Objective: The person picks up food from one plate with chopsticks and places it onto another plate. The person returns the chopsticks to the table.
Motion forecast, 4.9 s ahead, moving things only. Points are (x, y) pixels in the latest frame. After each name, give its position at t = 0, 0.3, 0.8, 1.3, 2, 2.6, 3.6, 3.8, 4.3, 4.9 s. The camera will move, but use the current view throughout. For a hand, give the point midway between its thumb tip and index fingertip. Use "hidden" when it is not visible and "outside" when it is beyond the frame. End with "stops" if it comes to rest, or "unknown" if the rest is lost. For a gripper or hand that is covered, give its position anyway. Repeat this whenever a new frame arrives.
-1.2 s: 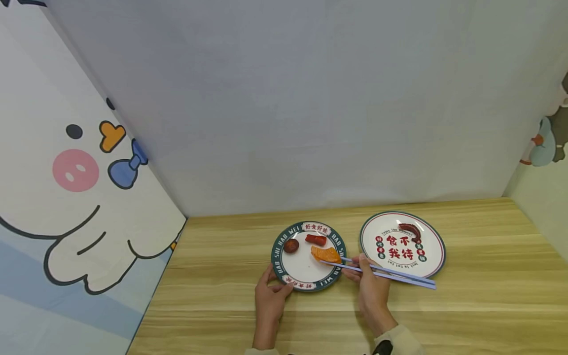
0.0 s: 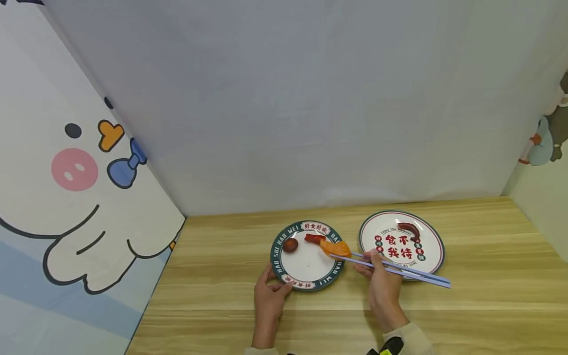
pair of light blue chopsticks: (393, 269) (398, 267) (410, 265) (422, 265) (440, 263) (449, 262) (450, 259) stops
orange salmon slice: (335, 248) (340, 245) (353, 240) (365, 238) (383, 233) (392, 230) (396, 230) stops
right hand: (361, 245) (366, 244) (382, 240) (392, 239) (409, 236) (416, 234) stops

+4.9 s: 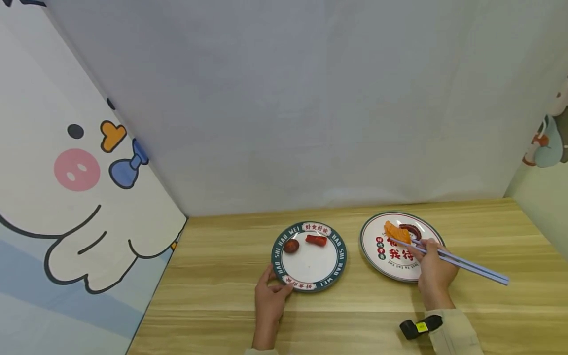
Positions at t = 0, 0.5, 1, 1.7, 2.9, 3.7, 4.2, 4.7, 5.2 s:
pair of light blue chopsticks: (449, 258) (449, 258) (450, 258) (455, 261) (437, 256) (413, 255) (400, 255) (387, 254) (376, 251)
right hand: (414, 234) (413, 235) (413, 236) (416, 235) (397, 228) (374, 231) (362, 234) (353, 235) (343, 235)

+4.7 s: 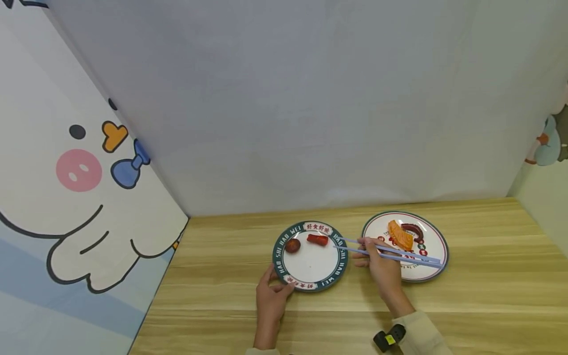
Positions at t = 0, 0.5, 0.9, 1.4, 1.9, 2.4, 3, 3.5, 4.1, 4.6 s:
pair of light blue chopsticks: (389, 253) (378, 251) (370, 249) (367, 249) (365, 249) (361, 247) (368, 250) (376, 251) (381, 252) (389, 254)
red rectangular meat piece: (318, 240) (318, 240) (318, 240) (319, 238) (319, 238) (321, 240) (323, 240) (325, 241) (329, 239) (332, 239)
right hand: (355, 234) (345, 234) (340, 233) (338, 234) (335, 236) (332, 235) (339, 234) (345, 236) (350, 237) (356, 237)

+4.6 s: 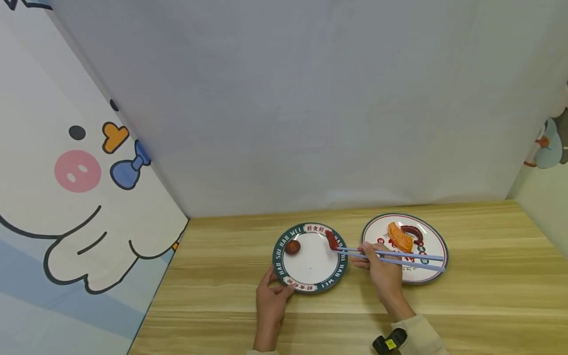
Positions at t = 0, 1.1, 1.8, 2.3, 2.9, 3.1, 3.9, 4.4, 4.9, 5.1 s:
pair of light blue chopsticks: (389, 256) (411, 259) (427, 260) (437, 261) (441, 261) (441, 261) (442, 262) (441, 262) (447, 262) (449, 262)
red rectangular meat piece: (332, 241) (351, 238) (365, 235) (374, 235) (379, 235) (380, 236) stops
right hand: (356, 239) (374, 239) (388, 238) (396, 238) (401, 238) stops

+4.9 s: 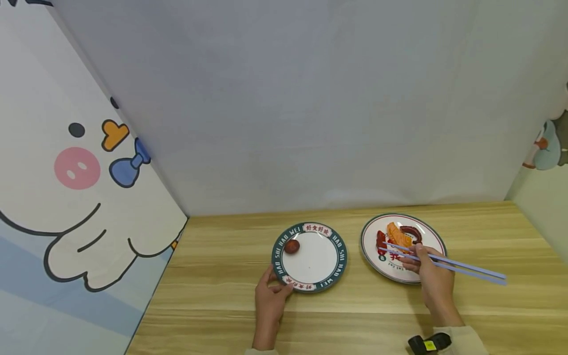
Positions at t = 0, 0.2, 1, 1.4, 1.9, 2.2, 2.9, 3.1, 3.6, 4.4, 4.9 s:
pair of light blue chopsticks: (446, 262) (447, 262) (437, 259) (430, 258) (420, 258) (411, 258) (399, 257) (396, 257) (389, 257) (377, 257) (371, 256)
right hand: (403, 239) (404, 238) (396, 236) (390, 236) (380, 237) (372, 238) (361, 239) (359, 239) (354, 240) (344, 241) (338, 241)

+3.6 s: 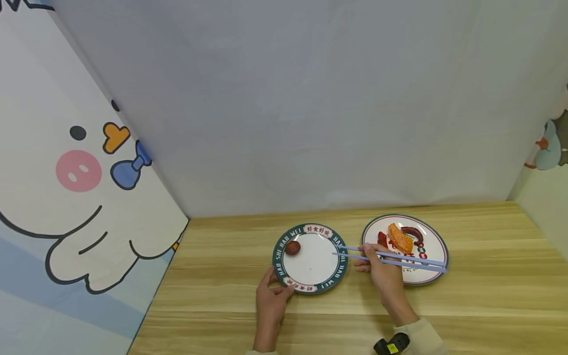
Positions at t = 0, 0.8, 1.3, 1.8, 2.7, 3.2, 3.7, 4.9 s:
pair of light blue chopsticks: (390, 258) (378, 258) (372, 257) (366, 256) (357, 256) (351, 255) (347, 255) (334, 252)
right hand: (355, 241) (345, 242) (339, 242) (334, 242) (326, 242) (322, 242) (317, 243) (306, 241)

